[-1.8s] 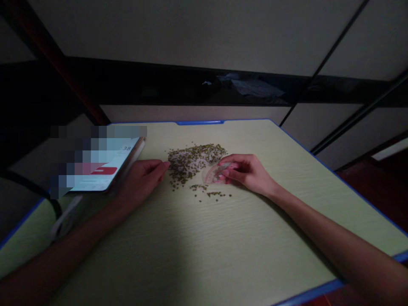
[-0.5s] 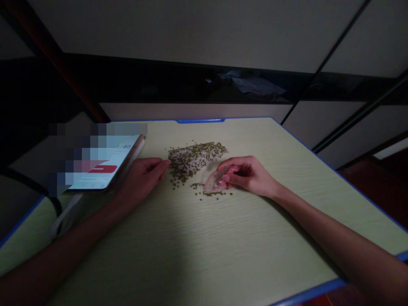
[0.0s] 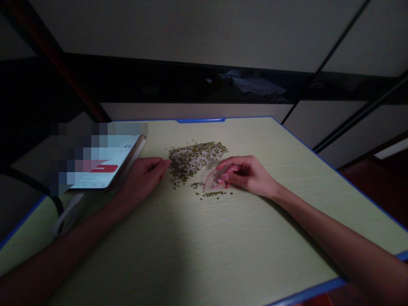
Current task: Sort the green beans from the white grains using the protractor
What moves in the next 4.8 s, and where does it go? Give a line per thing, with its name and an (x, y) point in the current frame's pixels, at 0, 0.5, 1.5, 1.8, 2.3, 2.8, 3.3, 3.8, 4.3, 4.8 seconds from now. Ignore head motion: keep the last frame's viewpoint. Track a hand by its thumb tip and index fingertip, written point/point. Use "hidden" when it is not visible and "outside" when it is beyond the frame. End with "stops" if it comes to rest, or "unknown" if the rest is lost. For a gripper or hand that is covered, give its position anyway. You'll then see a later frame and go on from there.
right hand: (221, 180)/(215, 173) (223, 181)/(218, 173) (222, 175)/(216, 168) (222, 178)/(217, 172) (221, 179)/(215, 172) (223, 173)/(218, 166) (222, 176)/(217, 168) (220, 183)/(214, 175) (221, 176)/(215, 169) (222, 173)/(215, 165)

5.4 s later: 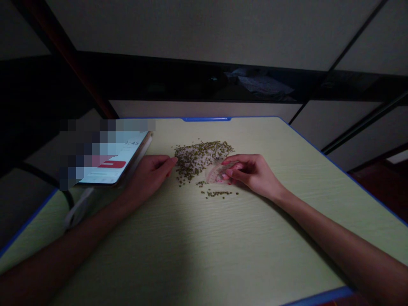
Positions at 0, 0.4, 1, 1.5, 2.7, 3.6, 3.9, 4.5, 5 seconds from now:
right hand: (226, 175)/(220, 167) (225, 178)/(219, 169) (226, 176)/(218, 168) (222, 176)/(215, 168) (224, 177)/(217, 170) (219, 174)/(211, 168) (220, 177)/(212, 169) (222, 181)/(214, 175) (222, 178)/(214, 170)

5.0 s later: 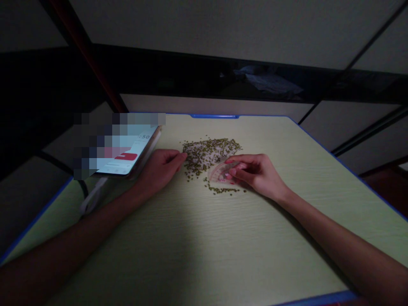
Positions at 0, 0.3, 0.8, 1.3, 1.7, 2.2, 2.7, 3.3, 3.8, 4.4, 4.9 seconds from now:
clear pink plastic protractor: (223, 173) (223, 174) (219, 177) (221, 174) (220, 172) (220, 175) (219, 178) (220, 175) (219, 175) (218, 173) (213, 172)
right hand: (231, 174)/(222, 166) (229, 175)/(220, 167) (227, 178)/(218, 170) (229, 174)/(221, 167) (226, 172)/(219, 164) (227, 176)/(219, 167) (226, 178)/(217, 170) (228, 177)/(219, 169) (227, 175)/(218, 168) (224, 174)/(217, 168) (219, 174)/(213, 166)

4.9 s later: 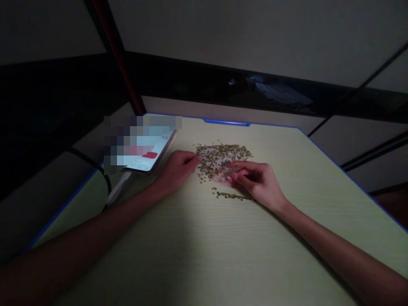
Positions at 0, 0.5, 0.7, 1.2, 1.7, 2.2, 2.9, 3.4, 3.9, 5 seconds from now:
clear pink plastic protractor: (225, 176) (221, 174) (221, 173) (218, 173) (216, 173) (212, 178) (210, 203) (226, 179) (275, 185) (213, 211)
small bunch of green beans: (229, 196) (229, 196) (229, 196) (229, 196) (229, 196) (229, 196) (215, 210) (224, 216) (224, 216) (215, 231)
right hand: (232, 177)/(226, 170) (227, 177)/(221, 170) (225, 176)/(220, 169) (224, 177)/(216, 170) (223, 176)/(214, 170) (219, 178)/(210, 172) (218, 200)/(206, 197) (237, 182)/(230, 174) (282, 187)/(278, 181) (215, 211)/(210, 198)

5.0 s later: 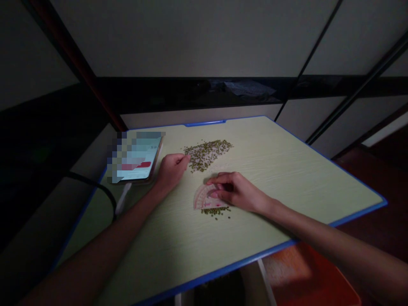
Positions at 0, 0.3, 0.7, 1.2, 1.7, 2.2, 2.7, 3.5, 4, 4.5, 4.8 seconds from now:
clear pink plastic protractor: (210, 197) (207, 212) (205, 230) (220, 202) (240, 217) (215, 227) (198, 221) (204, 248) (209, 255) stops
small bunch of green beans: (215, 212) (214, 224) (213, 247) (216, 248) (216, 248) (213, 251) (211, 252) (215, 264) (219, 271) (219, 273) (221, 279)
right hand: (211, 196)/(205, 188) (206, 207)/(200, 203) (205, 227)/(201, 221) (224, 199)/(219, 194) (241, 205)/(240, 199) (219, 218)/(217, 208) (205, 216)/(194, 209) (207, 241)/(194, 238) (212, 248)/(198, 243) (211, 248)/(200, 244) (212, 250)/(202, 244)

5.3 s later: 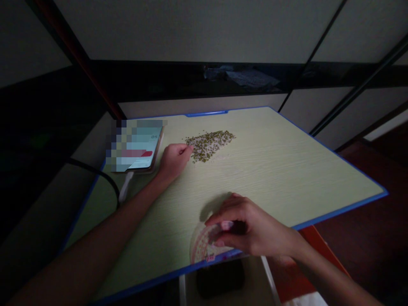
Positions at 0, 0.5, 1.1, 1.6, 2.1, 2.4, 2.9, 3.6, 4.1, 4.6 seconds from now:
clear pink plastic protractor: (211, 244) (251, 178) (242, 127) (247, 129) (244, 131) (244, 131) (242, 132) (241, 132) stops
right hand: (215, 246)/(205, 234) (251, 177)/(242, 167) (244, 122)/(245, 120) (250, 124)/(252, 124) (249, 128)/(249, 127) (246, 129)/(249, 127) (244, 129)/(246, 128) (244, 129)/(245, 128) (244, 130)/(245, 128) (244, 133)/(243, 131)

